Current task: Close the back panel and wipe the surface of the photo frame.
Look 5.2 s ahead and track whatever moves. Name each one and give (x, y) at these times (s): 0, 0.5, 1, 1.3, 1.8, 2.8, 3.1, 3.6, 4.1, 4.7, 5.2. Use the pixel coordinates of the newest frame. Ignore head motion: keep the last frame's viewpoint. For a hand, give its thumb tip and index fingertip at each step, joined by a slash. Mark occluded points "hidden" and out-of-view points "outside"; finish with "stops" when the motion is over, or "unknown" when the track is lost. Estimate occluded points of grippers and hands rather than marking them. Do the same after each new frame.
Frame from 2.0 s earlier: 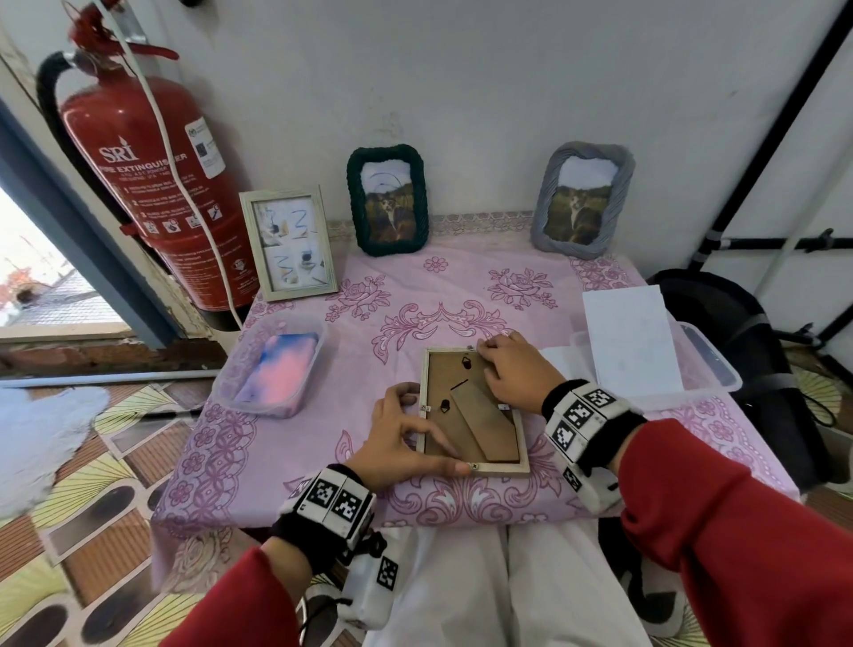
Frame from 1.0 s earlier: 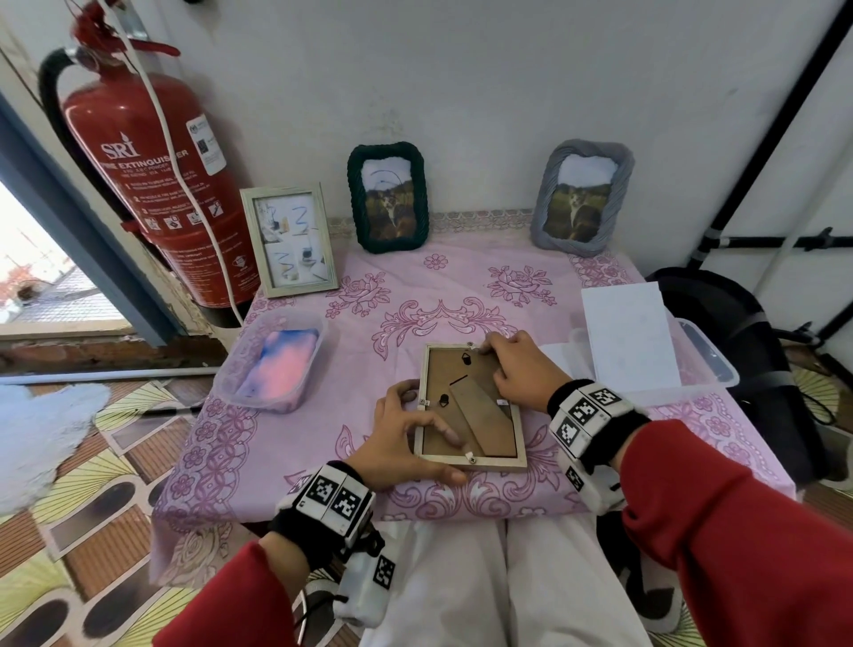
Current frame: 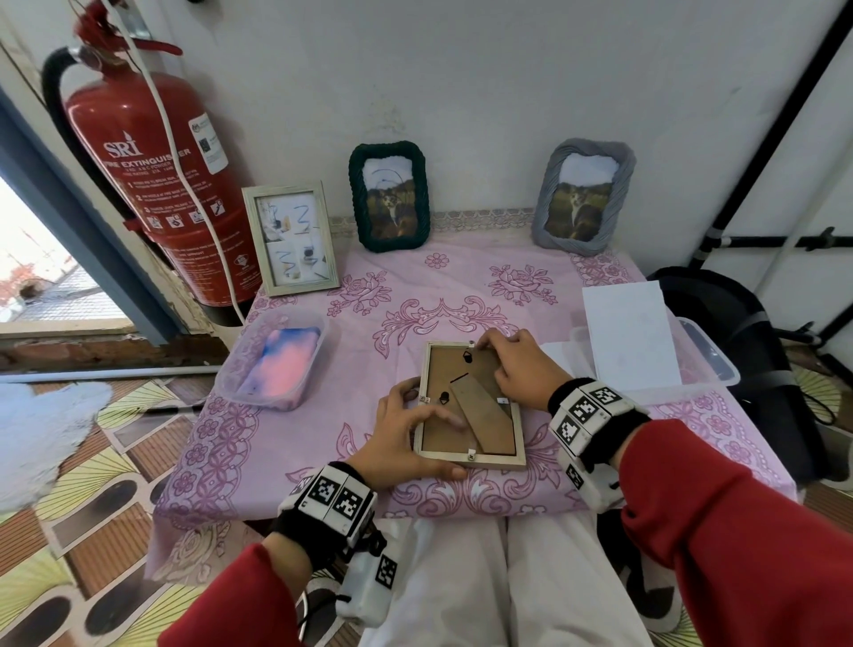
light wooden photo frame: (469, 406) (469, 407) (477, 398) (491, 365) (522, 304) (497, 326) (476, 349) (460, 386) stops
left hand: (464, 480)/(467, 427) (432, 411)/(414, 392) (438, 400)/(427, 385) (487, 380)/(469, 337) (530, 367)/(516, 317) (449, 330)/(439, 291) (434, 349)/(420, 319) (429, 389)/(417, 361) (421, 384)/(404, 353) (293, 380)/(290, 346) (286, 363)/(287, 337)
right hand: (505, 369)/(478, 348) (496, 381)/(480, 362) (499, 390)/(483, 374) (503, 328)/(500, 307) (529, 262)/(550, 252) (552, 286)/(553, 254) (508, 367)/(517, 315) (491, 404)/(502, 356) stops

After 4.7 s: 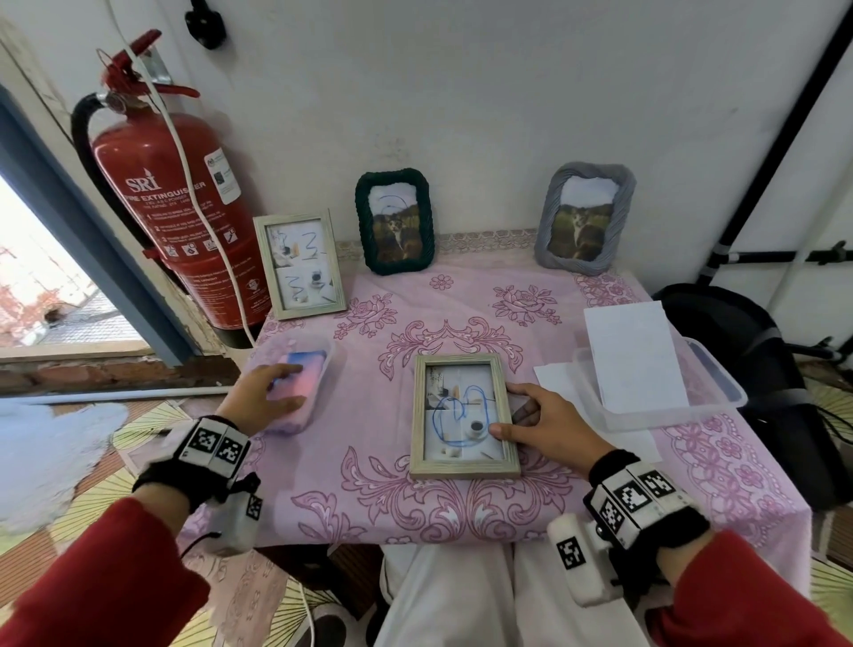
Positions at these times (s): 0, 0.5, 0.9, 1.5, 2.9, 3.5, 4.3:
pink and blue cloth: (295, 388) (292, 382) (326, 318) (473, 405) (445, 435) (460, 389) (472, 425)
left hand: (300, 403)/(297, 369) (293, 386)/(295, 360) (330, 334)/(320, 296) (470, 407)/(475, 382) (437, 466)/(428, 365) stops
right hand: (490, 428)/(502, 382) (490, 427)/(502, 383) (499, 416)/(502, 382) (503, 416)/(502, 383) (448, 442)/(433, 435) (471, 388)/(457, 389) (481, 415)/(462, 420)

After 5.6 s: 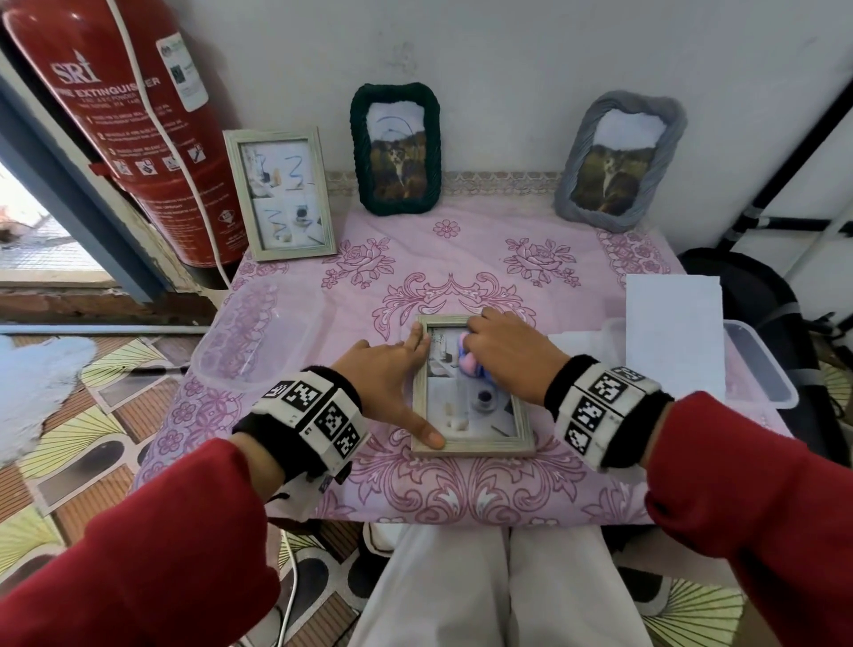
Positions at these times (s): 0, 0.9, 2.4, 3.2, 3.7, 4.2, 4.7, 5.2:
light wooden photo frame: (471, 386) (472, 386) (472, 384) (471, 386) (472, 387) (473, 385) (476, 392) (482, 404)
pink and blue cloth: (471, 359) (485, 396) (485, 374) (453, 378) (489, 418) (481, 356) (478, 357) (502, 390)
left hand: (442, 444)/(432, 330) (440, 443)/(432, 333) (440, 443)/(434, 333) (442, 444)/(438, 335) (440, 443)/(436, 331) (442, 443)/(437, 333) (441, 441)/(434, 332) (469, 358)/(466, 379)
right hand: (476, 353)/(476, 355) (509, 392)/(502, 402) (513, 372)/(513, 378) (468, 381)/(475, 385) (515, 407)/(507, 418) (500, 343)/(483, 347) (488, 361)/(477, 369) (508, 364)/(510, 334)

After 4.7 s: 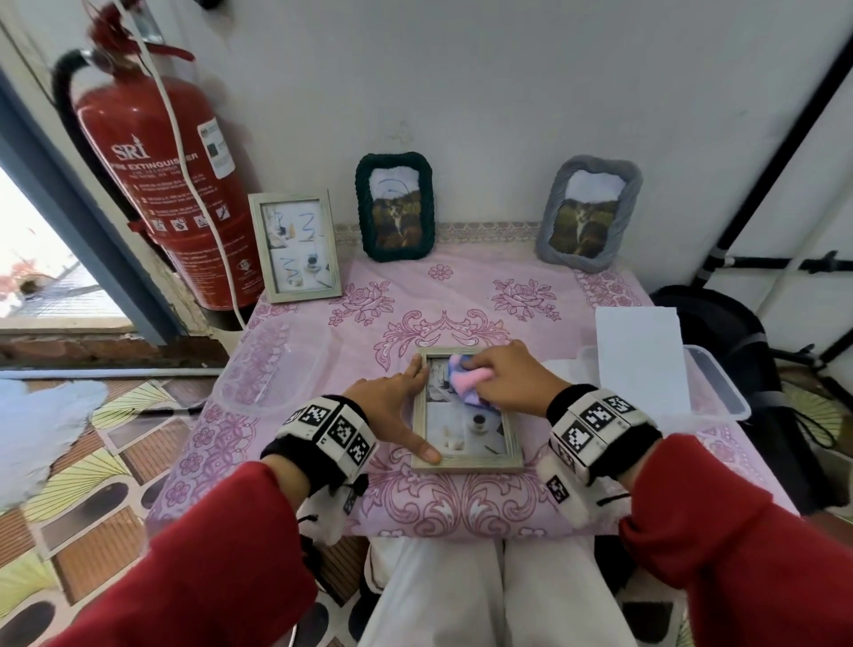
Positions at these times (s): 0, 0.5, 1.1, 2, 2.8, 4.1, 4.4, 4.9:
pink and blue cloth: (468, 380) (487, 406) (478, 397) (384, 348) (294, 360) hidden (276, 382) (276, 382)
left hand: (436, 456)/(429, 360) (459, 381)/(458, 401) (460, 399)/(458, 357) (380, 356)/(378, 324) (271, 368)/(286, 328) (310, 375)/(326, 343) (389, 389)/(396, 363) (429, 411)/(410, 378)
right hand: (477, 384)/(468, 392) (494, 386)/(495, 359) (495, 363)/(494, 336) (507, 374)/(503, 356) (494, 403)/(503, 367) stops

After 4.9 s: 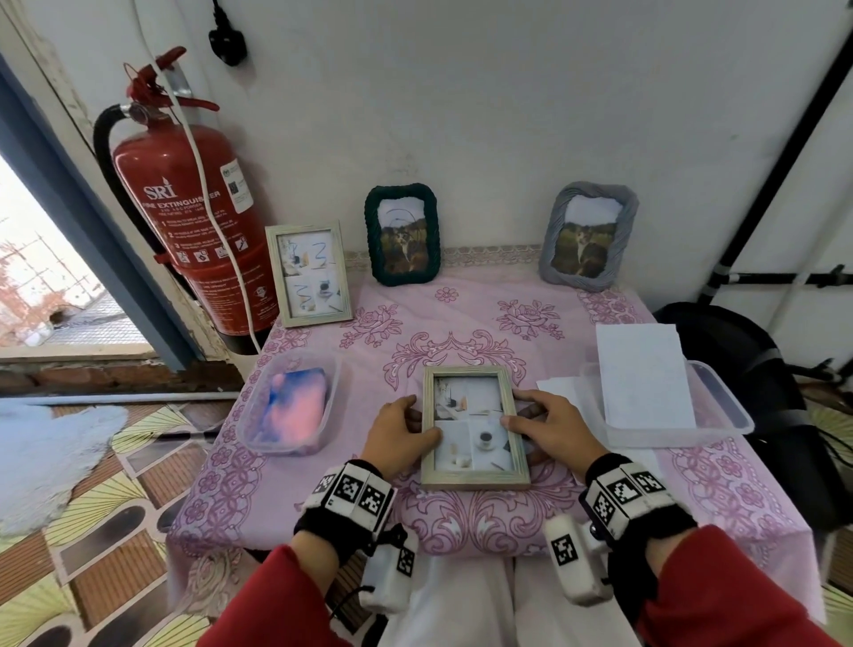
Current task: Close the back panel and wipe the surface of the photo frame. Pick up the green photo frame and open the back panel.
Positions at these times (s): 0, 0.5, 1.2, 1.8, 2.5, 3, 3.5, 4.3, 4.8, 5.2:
light wooden photo frame: (472, 426) (475, 418) (482, 411) (492, 373) (513, 312) (517, 237) (506, 244) (505, 262) stops
left hand: (436, 430)/(417, 398) (446, 414)/(433, 389) (455, 382)/(443, 369) (447, 339)/(441, 334) (461, 287)/(462, 280) (477, 213)/(477, 210) (473, 233)/(473, 227) (475, 252)/(475, 247) (400, 220)/(398, 209) (388, 238)/(362, 218)
right hand: (501, 416)/(508, 388) (507, 414)/(507, 394) (513, 412)/(516, 388) (534, 365)/(542, 330) (559, 297)/(553, 286) (549, 205)/(546, 176) (533, 219)/(530, 197) (539, 231)/(530, 218) (456, 196)/(450, 187) (419, 236)/(436, 206)

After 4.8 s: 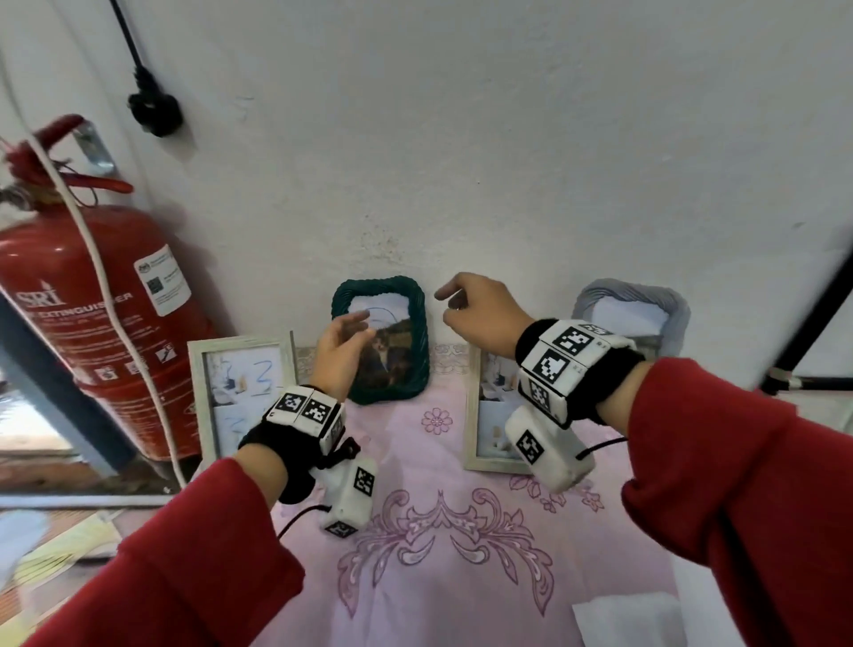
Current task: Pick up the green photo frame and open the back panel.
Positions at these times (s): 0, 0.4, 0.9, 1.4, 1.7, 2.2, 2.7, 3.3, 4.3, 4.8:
green photo frame: (381, 339) (374, 336) (375, 337) (374, 285) (373, 275) (380, 373) (431, 548) outside outside outside
left hand: (371, 332)/(370, 315) (357, 348)/(326, 319) (342, 350)/(326, 334) (333, 300)/(311, 269) (320, 285)/(295, 240) (295, 375)/(277, 318) (332, 546)/(324, 485) (414, 644)/(377, 566) outside outside
right hand: (444, 310)/(438, 295) (398, 348)/(421, 306) (411, 339)/(422, 309) (424, 283)/(431, 253) (432, 276)/(443, 241) (449, 373)/(473, 337) (521, 563)/(531, 515) outside/(601, 641) outside/(544, 639) outside

